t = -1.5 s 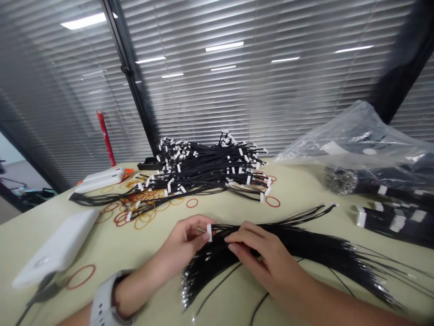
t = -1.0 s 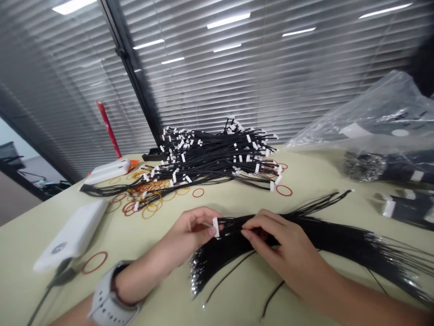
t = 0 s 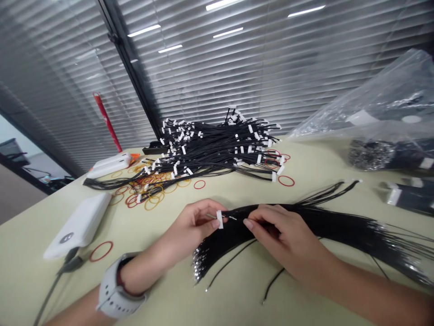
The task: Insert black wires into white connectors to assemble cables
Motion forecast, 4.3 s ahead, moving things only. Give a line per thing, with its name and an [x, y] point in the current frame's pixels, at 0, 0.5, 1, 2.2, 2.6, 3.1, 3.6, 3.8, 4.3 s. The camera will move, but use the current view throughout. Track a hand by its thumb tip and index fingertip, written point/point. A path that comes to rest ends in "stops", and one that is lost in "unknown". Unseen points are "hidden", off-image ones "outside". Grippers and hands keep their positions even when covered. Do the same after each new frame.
white connector with black wires: [220, 219] [224, 228] [234, 238] [223, 218] [226, 220] [231, 224] [230, 228] [231, 230] [232, 233]
thin black wire: hidden hidden hidden hidden [242, 220] [242, 224] [240, 230] stops
left hand: [226, 221]/[227, 217] [229, 231]/[233, 228] [241, 239]/[244, 235] [229, 217]/[232, 214] [234, 218]/[238, 217] [238, 224]/[242, 220] [238, 227]/[242, 222] [238, 229]/[242, 224] [238, 234]/[244, 226]
right hand: [249, 222]/[249, 231] [250, 226]/[249, 234] [255, 227]/[255, 236] [262, 252]/[240, 256] [251, 218]/[253, 229] [252, 224]/[253, 235] [249, 229]/[250, 238] [250, 230]/[251, 240] [248, 231]/[250, 242]

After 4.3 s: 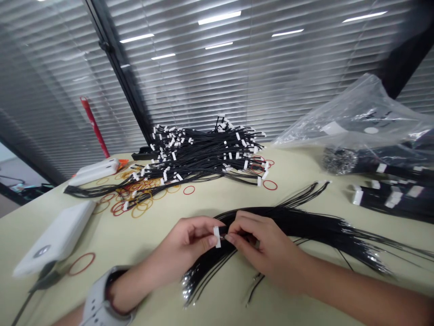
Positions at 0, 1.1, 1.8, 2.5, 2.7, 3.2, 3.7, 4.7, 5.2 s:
white connector with black wires: [217, 237] [206, 218] [202, 216] [203, 220] [204, 219] [206, 221] [213, 229] [213, 230] [217, 236]
thin black wire: hidden hidden [229, 232] [231, 223] [232, 221] [234, 221] [230, 230] [226, 238] [228, 239]
left hand: [223, 238]/[229, 230] [209, 217]/[213, 210] [210, 216]/[210, 210] [211, 218]/[211, 215] [213, 217]/[213, 215] [214, 222]/[215, 217] [220, 227]/[220, 222] [220, 233]/[221, 226] [222, 237]/[225, 232]

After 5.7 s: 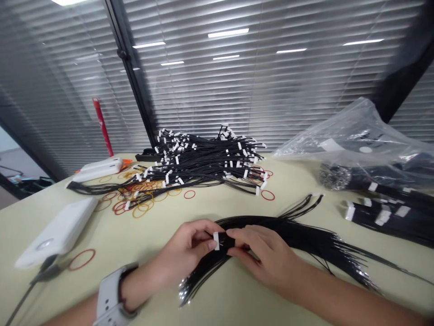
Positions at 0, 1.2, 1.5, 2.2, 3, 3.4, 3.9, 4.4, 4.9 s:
white connector with black wires: [216, 241] [209, 229] [205, 226] [203, 224] [208, 231] [209, 230] [209, 232] [209, 233] [213, 239]
thin black wire: hidden hidden hidden [232, 230] [229, 240] [228, 239] [228, 239] [228, 239] [227, 243]
left hand: [222, 240]/[225, 237] [220, 230]/[219, 226] [215, 226]/[214, 222] [211, 223]/[212, 222] [215, 230]/[218, 228] [215, 230]/[218, 227] [216, 231]/[218, 228] [215, 234]/[220, 230] [216, 240]/[222, 235]
right hand: [235, 246]/[228, 236] [234, 272]/[220, 270] [249, 257]/[232, 256] [240, 231]/[233, 236] [236, 239]/[236, 251] [236, 238]/[236, 249] [237, 238]/[236, 250] [237, 240]/[235, 250] [237, 242]/[233, 252]

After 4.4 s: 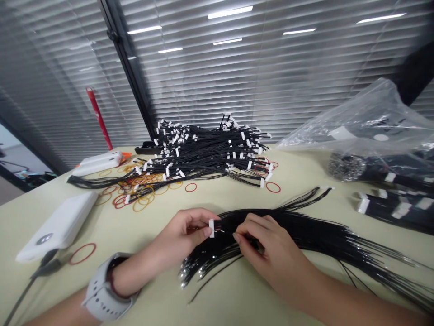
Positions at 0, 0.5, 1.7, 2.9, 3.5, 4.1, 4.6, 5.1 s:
white connector with black wires: [212, 228] [215, 234] [220, 235] [220, 232] [215, 227] stops
left hand: [218, 229]/[223, 224] [219, 235]/[225, 230] [219, 236]/[228, 216] [220, 233]/[229, 229] [219, 224]/[224, 218] stops
right hand: [241, 235]/[239, 245] [241, 237]/[237, 248] [239, 234]/[236, 244] [246, 240]/[237, 247] [245, 235]/[239, 241] [247, 232]/[247, 243] [248, 232]/[246, 242] [247, 237]/[244, 245]

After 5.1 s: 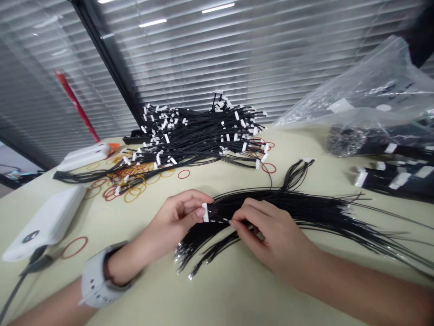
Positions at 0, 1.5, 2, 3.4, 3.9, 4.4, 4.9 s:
white connector with black wires: [205, 212] [213, 225] [212, 221] stops
left hand: [210, 209]/[213, 205] [216, 221]/[223, 218] [215, 216]/[221, 210] [214, 216]/[218, 207] stops
right hand: [238, 220]/[236, 228] [238, 222]/[235, 228] [236, 222]/[232, 229] [238, 220]/[232, 222] [241, 224]/[229, 227] stops

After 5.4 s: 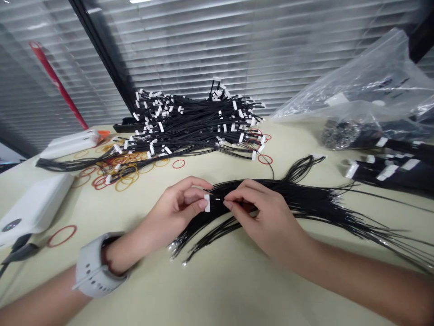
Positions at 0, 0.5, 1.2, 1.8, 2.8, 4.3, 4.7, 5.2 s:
white connector with black wires: [207, 203] [210, 206] [211, 207] [212, 213] [201, 197] [210, 206] [211, 208] [211, 213]
thin black wire: [222, 201] [221, 204] [220, 210] [218, 214] hidden hidden hidden hidden
thin black wire: hidden hidden hidden hidden hidden [232, 206] [228, 209] [228, 216]
left hand: [211, 201]/[213, 192] [215, 203]/[216, 193] [216, 204]/[217, 194] [216, 209]/[220, 200] [209, 200]/[212, 189] [215, 206]/[220, 198] [218, 211]/[223, 203] [215, 216]/[224, 207]
right hand: [232, 204]/[226, 208] [231, 206]/[227, 211] [230, 210]/[226, 217] [234, 213]/[227, 221] [234, 235]/[233, 240] [243, 206]/[240, 212] [239, 209]/[237, 216] [238, 213]/[236, 222]

